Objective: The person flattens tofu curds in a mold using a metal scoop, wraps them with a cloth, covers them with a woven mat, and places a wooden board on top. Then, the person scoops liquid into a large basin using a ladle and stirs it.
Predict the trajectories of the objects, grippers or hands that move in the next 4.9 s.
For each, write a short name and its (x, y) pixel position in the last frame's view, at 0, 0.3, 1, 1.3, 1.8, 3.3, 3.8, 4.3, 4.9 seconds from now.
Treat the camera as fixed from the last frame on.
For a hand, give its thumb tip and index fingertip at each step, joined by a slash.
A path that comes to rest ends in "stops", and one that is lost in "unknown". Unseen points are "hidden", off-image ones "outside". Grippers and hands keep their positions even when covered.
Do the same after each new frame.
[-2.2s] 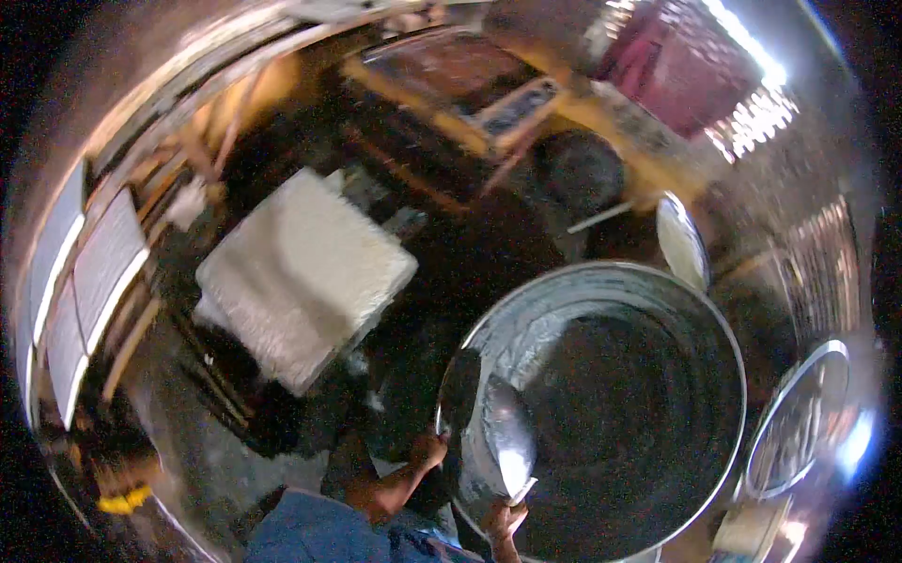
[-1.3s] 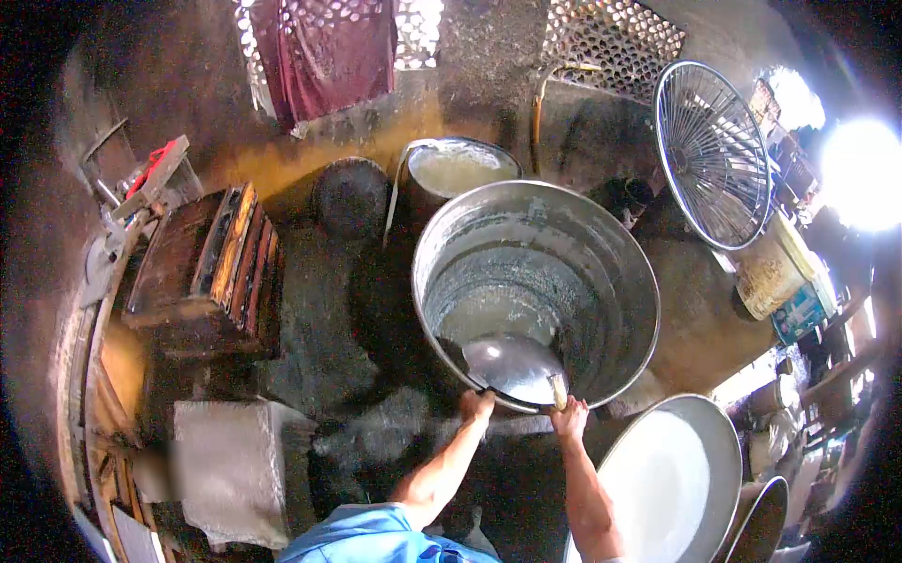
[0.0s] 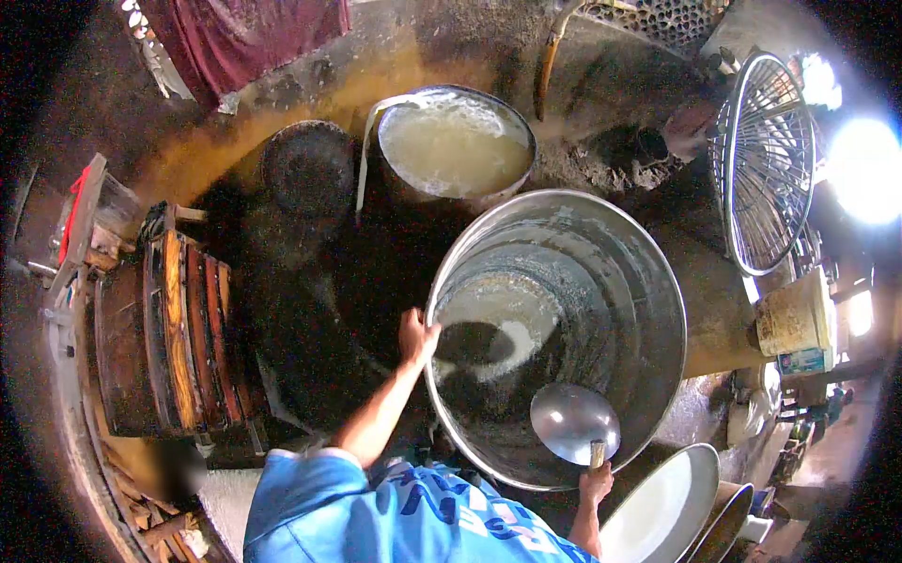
metal scoop with wooden handle: (575, 424) (575, 417) (566, 391) (575, 387) (564, 401) (296, 558) (287, 560) (257, 537) (231, 491)
large steel pot: (555, 339) (555, 338) (554, 316) (525, 319) stops
left hand: (434, 324)/(424, 320) (444, 401)/(426, 384) (426, 335)/(421, 325) (397, 360)/(400, 366) outside outside outside outside outside
right hand: (591, 472)/(601, 467) (590, 466)/(597, 466) (576, 450)/(581, 447) (578, 439)/(590, 436) (558, 458)/(554, 450) outside (311, 558)/(316, 559) (272, 529)/(280, 530) (250, 481)/(246, 473)

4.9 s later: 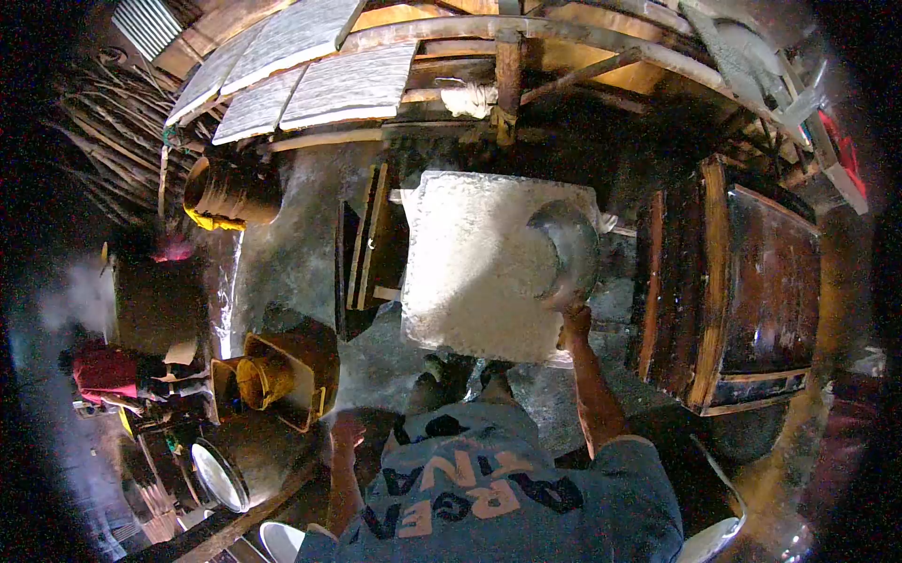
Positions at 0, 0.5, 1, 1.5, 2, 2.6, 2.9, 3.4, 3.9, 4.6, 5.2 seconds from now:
metal scoop with wooden handle: (554, 255) (618, 207) (612, 218) (570, 231) (528, 256) (518, 309) (552, 303) (601, 226) (543, 187) (475, 198) (461, 243)
left hand: (355, 419)/(354, 418) (348, 429)/(349, 430) (356, 448)/(357, 448) (357, 475)/(360, 473) (348, 466)/(348, 463) (341, 455)/(344, 451) (329, 433)/(333, 431) (344, 448)/(349, 447) (358, 469)/(364, 468) (373, 484)/(378, 484) (376, 490)/(380, 490)
right hand: (564, 306)/(574, 304) (609, 256)/(628, 261) (589, 259)/(600, 266) (567, 267)/(559, 277) (524, 309)/(518, 310) (517, 337)/(510, 338) (557, 323)/(552, 325) (584, 264)/(580, 268) (552, 228)/(548, 236) (490, 238)/(493, 240) (480, 295)/(479, 300)

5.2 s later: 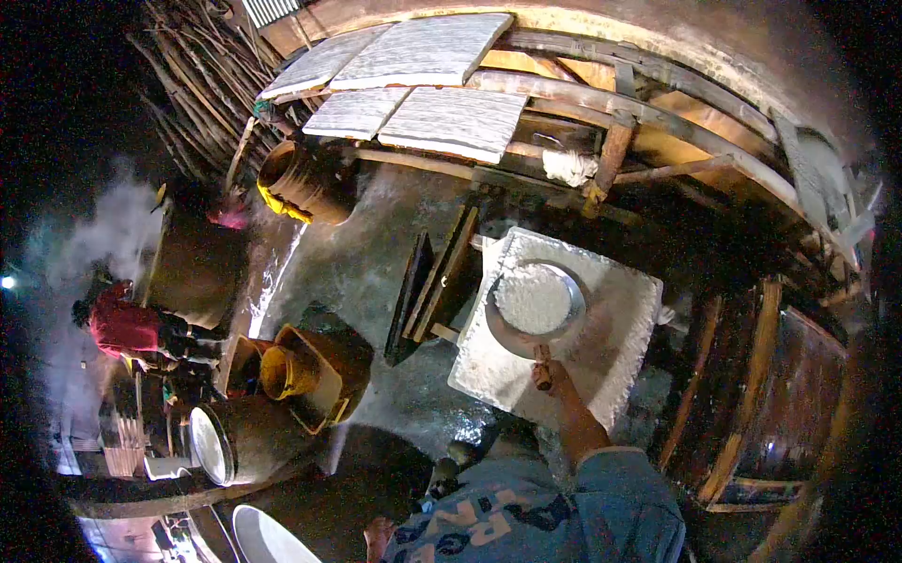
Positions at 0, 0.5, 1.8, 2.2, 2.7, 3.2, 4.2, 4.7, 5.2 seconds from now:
metal scoop with wooden handle: (536, 307) (566, 351) (583, 411) (605, 384) (644, 397) (609, 372) (603, 360) (597, 371) (522, 387)
left hand: (381, 514)/(385, 515) (370, 488)/(374, 488) (362, 449)/(367, 446) (382, 455)/(383, 452) (382, 440)/(386, 438) (374, 459)/(377, 457) (373, 465)/(376, 463) (376, 467)/(378, 467) (366, 471)/(369, 472)
right hand: (540, 360)/(537, 365) (568, 390)/(563, 395) (561, 450)/(558, 451) (586, 426)/(585, 425) (613, 438)/(615, 440) (589, 413)/(590, 414) (602, 398)/(591, 404) (589, 432)/(598, 423) (521, 434)/(519, 434)

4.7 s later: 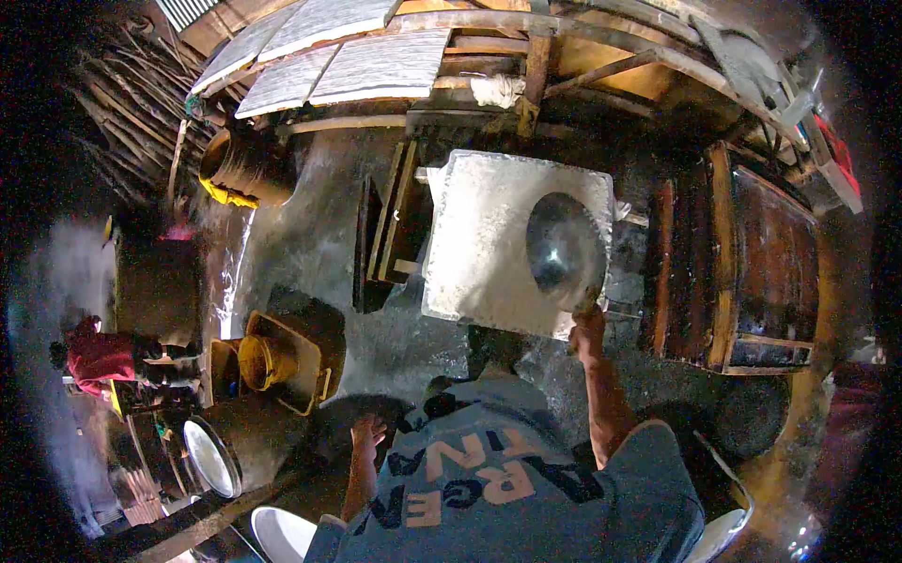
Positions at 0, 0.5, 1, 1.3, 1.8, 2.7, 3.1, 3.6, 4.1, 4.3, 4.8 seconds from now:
metal scoop with wooden handle: (567, 252) (496, 292) (534, 262) (580, 224) (500, 242) (557, 237) (581, 267) (517, 293) (602, 225) (591, 240) (549, 437)
left hand: (370, 415)/(374, 416) (362, 419)/(365, 422) (363, 425)/(368, 424) (362, 425)/(365, 421) (367, 433)/(371, 432) (373, 420)/(374, 418) (375, 406)/(376, 404) (367, 417)/(368, 416) (362, 414)/(366, 412) (351, 393)/(357, 392) (331, 406)/(337, 405)
right hand: (576, 316)/(582, 305) (508, 340)/(506, 342) (552, 304)/(550, 314) (584, 279)/(595, 271) (521, 286)/(520, 288) (573, 283)/(574, 283) (586, 325)/(589, 321) (528, 339)/(522, 342) (620, 295)/(623, 277) (582, 323)/(619, 313) (518, 486)/(530, 482)

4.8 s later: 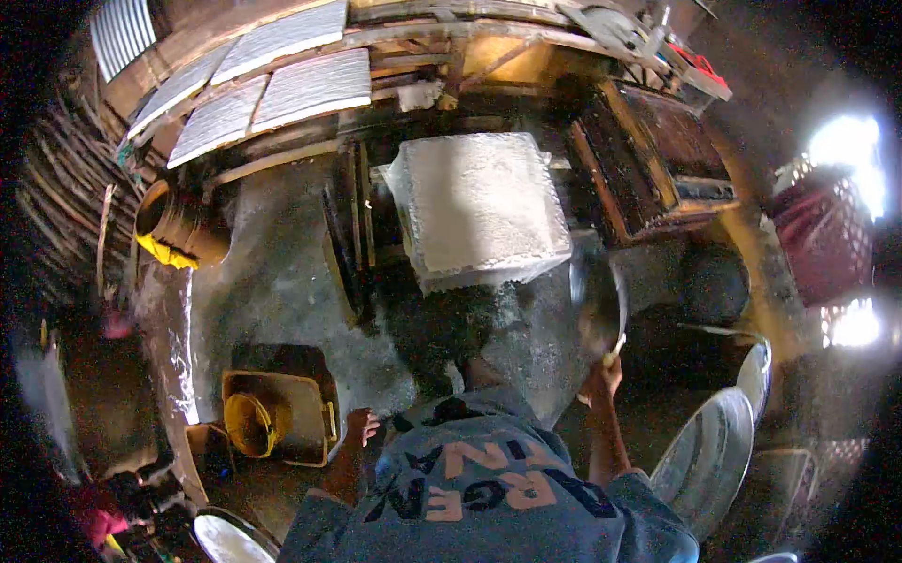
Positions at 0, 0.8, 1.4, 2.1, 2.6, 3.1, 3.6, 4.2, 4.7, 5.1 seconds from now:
white cloth: (476, 208) (476, 208) (476, 208) (476, 208) (476, 208) (482, 205) (583, 210) (582, 207) (563, 162) (520, 171)
left hand: (368, 409)/(373, 407) (431, 336)/(432, 341) (397, 377)/(400, 379) (464, 294)/(465, 295) (462, 280)/(463, 283) (544, 259)/(547, 264) (584, 191)/(587, 187) (566, 173)/(569, 171) (536, 87)/(536, 88) (469, 74)/(473, 73)
right hand: (600, 358)/(606, 350) (552, 504)/(553, 502) (577, 490)/(575, 489) (572, 284)/(572, 284) (576, 266)/(577, 268) (563, 241)/(560, 243) (628, 255)/(626, 256) (628, 242)/(630, 248) (611, 249)/(615, 252) (569, 266)/(571, 267)

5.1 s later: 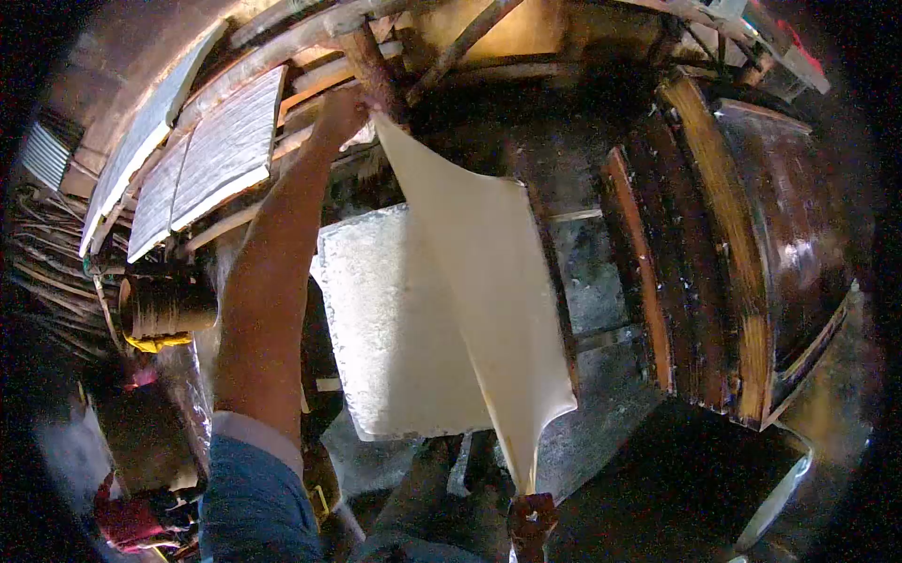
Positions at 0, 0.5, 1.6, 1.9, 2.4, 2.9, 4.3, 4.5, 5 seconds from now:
white cloth: (493, 289) (457, 291) (458, 317) (455, 317) (408, 313) (359, 326) (398, 323) (399, 323) (400, 330)
left hand: (364, 112)/(373, 106) (332, 185)/(333, 181) (437, 452)/(436, 456) (416, 457)/(416, 460) (395, 438)/(396, 434) (372, 394)/(374, 389) (438, 455)/(434, 457) (458, 454)/(454, 457) (479, 445)/(477, 443)
right hand: (526, 505)/(531, 501) (444, 480)/(451, 475) (454, 475)/(457, 471) (564, 440)/(573, 437) (454, 344)/(454, 348) (305, 289)/(303, 290) (409, 209)/(409, 200) (444, 203)/(439, 192) (479, 190)/(483, 186)

